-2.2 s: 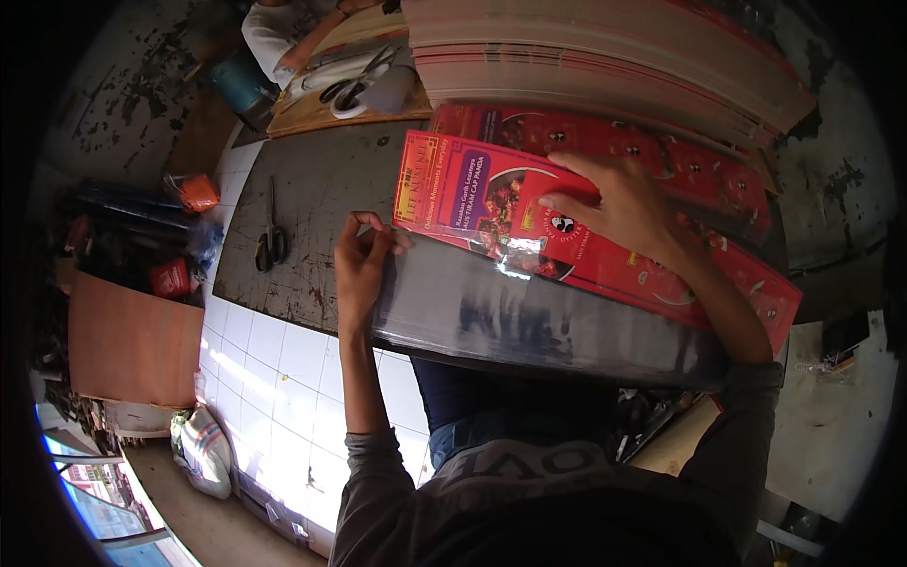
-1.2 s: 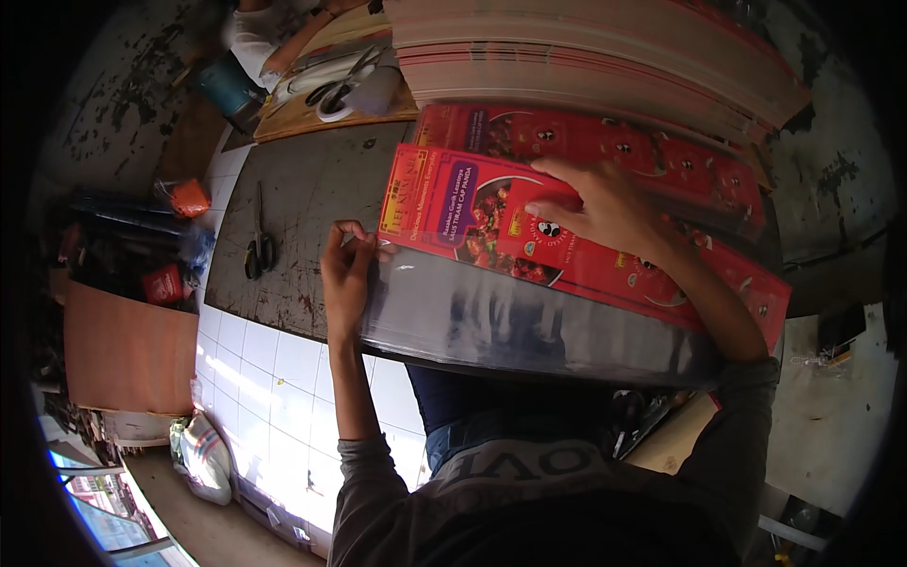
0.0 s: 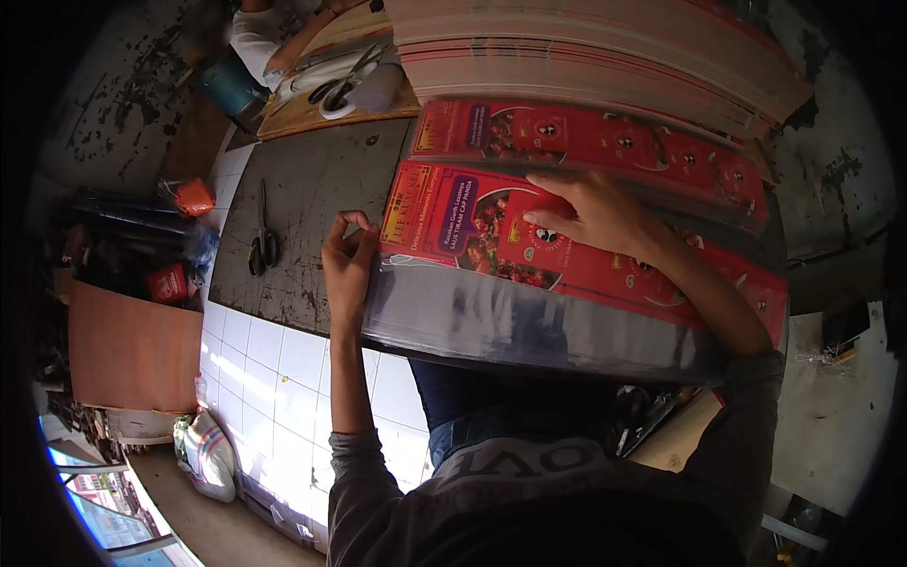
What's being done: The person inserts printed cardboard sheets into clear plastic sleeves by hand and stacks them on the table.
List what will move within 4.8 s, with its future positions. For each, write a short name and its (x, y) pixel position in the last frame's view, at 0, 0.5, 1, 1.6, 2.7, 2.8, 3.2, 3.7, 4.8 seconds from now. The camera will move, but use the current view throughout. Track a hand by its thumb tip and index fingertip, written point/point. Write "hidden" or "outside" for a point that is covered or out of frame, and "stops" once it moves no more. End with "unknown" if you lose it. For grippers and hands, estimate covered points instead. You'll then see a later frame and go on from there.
red printed cardboard sheet: (588, 252) (584, 268) (583, 269) (588, 269) (596, 268) (594, 267) (593, 273) (596, 277) (594, 281)
clear plastic sleeve: (546, 312) (549, 315) (546, 321) (566, 311) (587, 303) stops
left hand: (374, 227)/(369, 225) (373, 227)/(370, 222) (367, 230)/(369, 204) (360, 229)/(351, 206) (421, 248)/(399, 197) (422, 247)/(397, 196) (421, 246)/(403, 205) (414, 247)/(406, 209) (417, 250)/(407, 212)
right hand: (532, 222)/(533, 180) (526, 236)/(526, 197) (523, 243)/(529, 199) (629, 285)/(620, 214) (747, 294)/(768, 265) (748, 292)/(768, 262) (750, 291)/(769, 264) (755, 291)/(770, 271) (763, 287)/(772, 275)

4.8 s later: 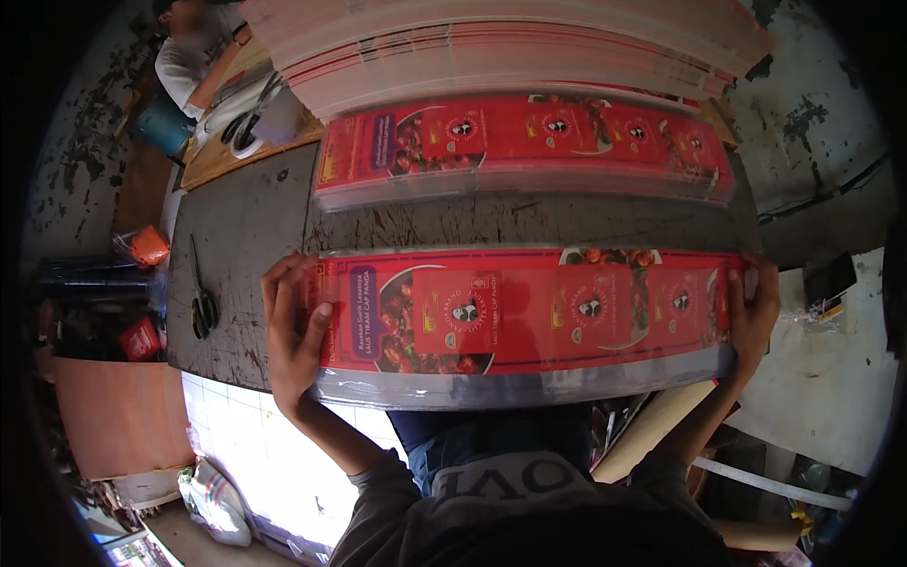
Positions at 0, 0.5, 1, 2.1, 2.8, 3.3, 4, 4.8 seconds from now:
red printed cardboard sheet: (530, 308) (531, 308) (529, 314) (532, 319) (532, 322) stops
right hand: (738, 271)/(748, 255) (735, 272)/(747, 252) (732, 271)/(745, 256) (732, 271)/(746, 263) (734, 276)/(748, 263) (729, 274)/(745, 265) (729, 274)/(744, 268) (731, 278)/(745, 273)

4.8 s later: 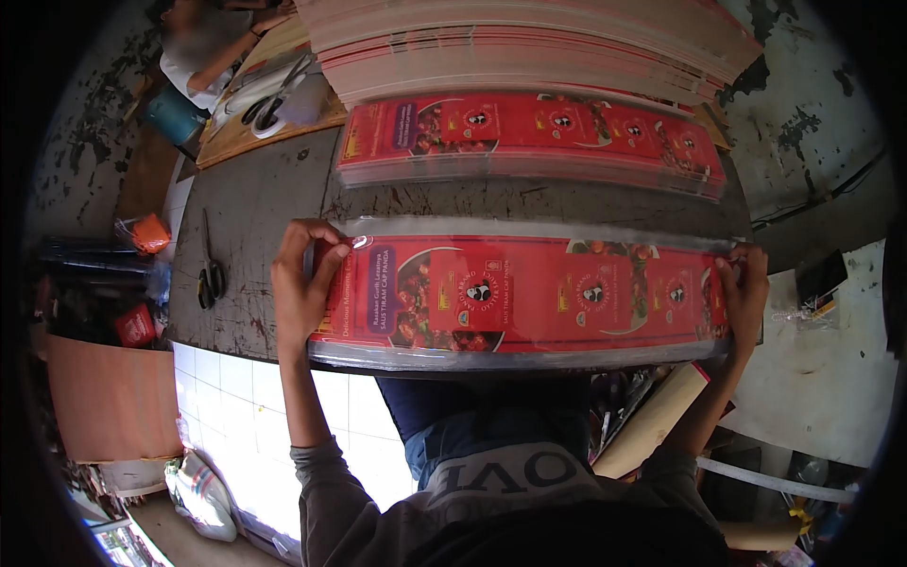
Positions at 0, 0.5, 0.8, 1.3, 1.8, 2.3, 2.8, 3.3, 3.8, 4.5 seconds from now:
left hand: (343, 249)/(334, 241) (341, 247)/(332, 240) (340, 247)/(330, 242) (338, 242)/(332, 241) (337, 240)/(331, 237) (504, 335)/(492, 263) (457, 326)/(450, 253) (345, 268)/(338, 233) (340, 253)/(332, 247) (342, 250)/(335, 244)
right hand: (722, 260)/(735, 255) (723, 258)/(733, 253) (724, 258)/(733, 255) (726, 257)/(735, 256) (727, 256)/(735, 257) (503, 367)/(521, 281) (647, 316)/(662, 255) (722, 280)/(731, 245) (725, 268)/(736, 260) (727, 259)/(734, 261)

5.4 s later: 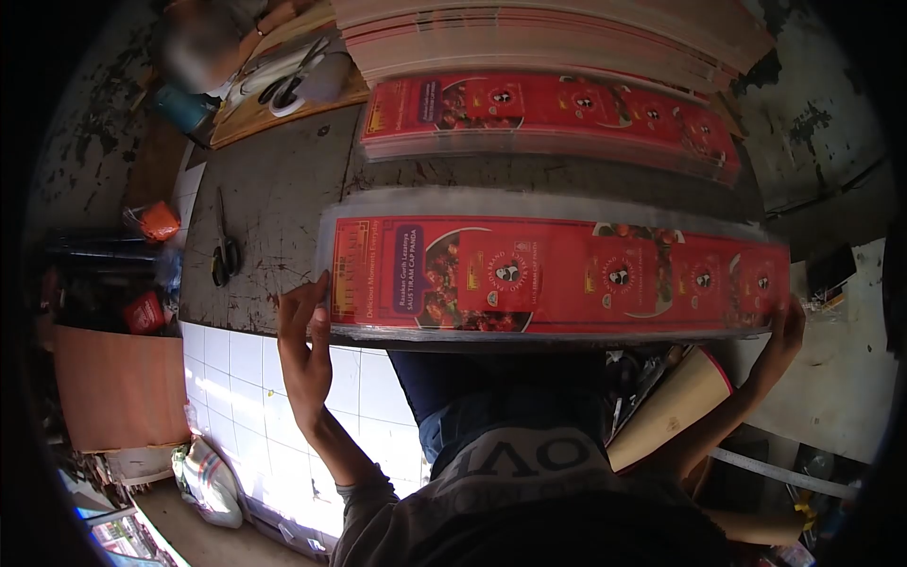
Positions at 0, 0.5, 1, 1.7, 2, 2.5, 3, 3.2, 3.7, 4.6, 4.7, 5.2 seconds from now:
red printed cardboard sheet: (564, 274) (575, 274) (569, 269) (568, 102) stops
clear plastic sleeve: (564, 265) (575, 266) (569, 265) (568, 100) stops
left hand: (321, 305)/(326, 280) (327, 302)/(322, 281) (323, 298)/(316, 280) (359, 189)/(339, 151) (390, 257)/(370, 220) (371, 253)/(359, 223) (370, 254)/(358, 224) (368, 253)/(357, 224) (371, 255)/(357, 224) (364, 176)/(367, 142) (375, 162)/(380, 131) (375, 148)/(376, 120)
right hand: (779, 303)/(787, 294) (798, 321)/(803, 305) (783, 297)/(788, 286) (757, 188)/(747, 181) (808, 414)/(758, 389) outside outside/(714, 565) outside/(730, 547) (698, 527)/(709, 495) outside outside outside

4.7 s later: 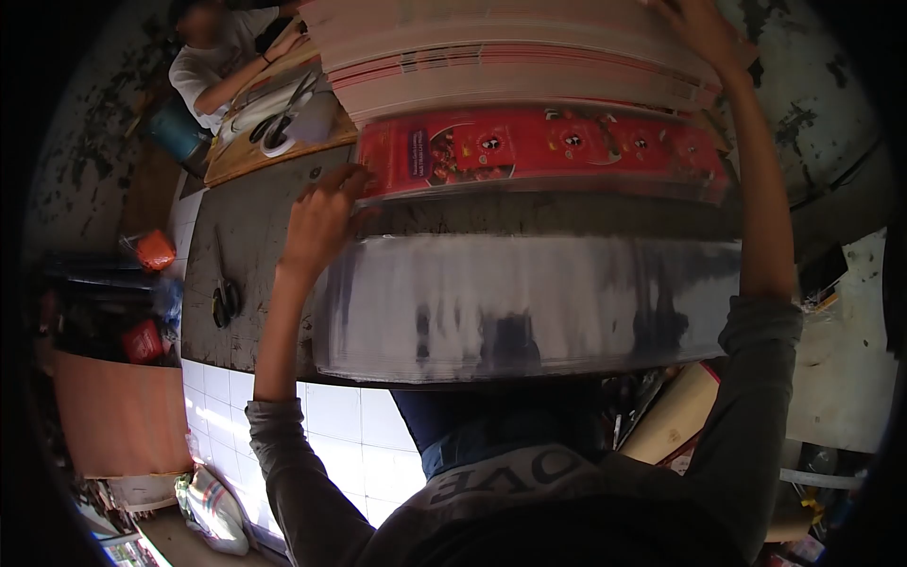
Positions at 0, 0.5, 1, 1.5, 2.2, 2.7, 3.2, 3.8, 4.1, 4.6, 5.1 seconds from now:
red printed cardboard sheet: hidden (641, 8) (666, 13) (544, 279) (540, 246) (561, 214) (565, 215) (443, 110) (376, 158) (549, 196) (567, 211)
left hand: (368, 208)/(370, 178) (366, 194)/(366, 166) (396, 275)/(380, 222) (388, 310)/(377, 278) (392, 293)/(371, 263) (371, 287)/(383, 263) (376, 289)/(393, 263) (381, 299)/(378, 291) (378, 297)/(373, 289) (385, 283)/(366, 261) (349, 256)/(346, 233)
right hand: (643, 0)/outside (646, 2)/outside (674, 43)/(673, 25) (655, 346)/(668, 320) (642, 300)/(669, 227) (652, 281)/(707, 217) (665, 266)/(719, 231) (543, 114)/(591, 82) (416, 160)/(470, 112) (655, 220)/(675, 192) (672, 221)/(688, 205)

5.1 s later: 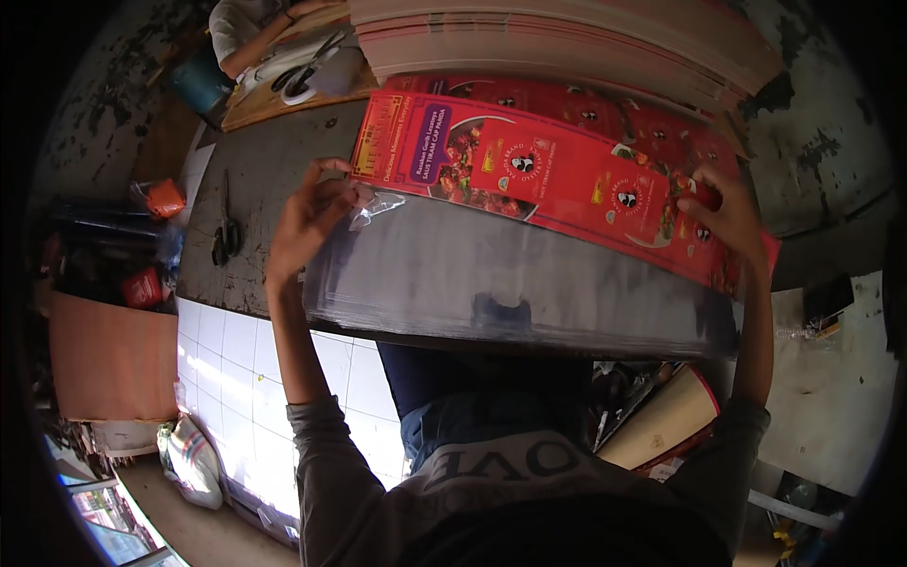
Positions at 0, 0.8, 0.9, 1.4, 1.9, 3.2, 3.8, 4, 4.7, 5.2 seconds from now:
red printed cardboard sheet: (574, 181) (558, 192) (559, 195) (565, 189) (568, 187) (563, 187) (562, 191) (563, 190) (557, 211) (553, 226)
clear plastic sleeve: (531, 269) (517, 277) (515, 278) (513, 277) (511, 274) (508, 275) stops
left hand: (351, 196)/(351, 174) (351, 186)/(329, 152) (349, 186)/(331, 154) (345, 183)/(332, 162) (341, 183)/(336, 168) (343, 184)/(339, 183) stops
right hand: (679, 204)/(698, 192) (537, 151)/(536, 136) (485, 156)/(496, 131) (490, 167)/(492, 109) (489, 170)/(495, 113) (490, 161)/(501, 100) (490, 169)/(500, 103) (491, 170)/(499, 105) (491, 195)/(490, 128) (496, 215)/(479, 149)

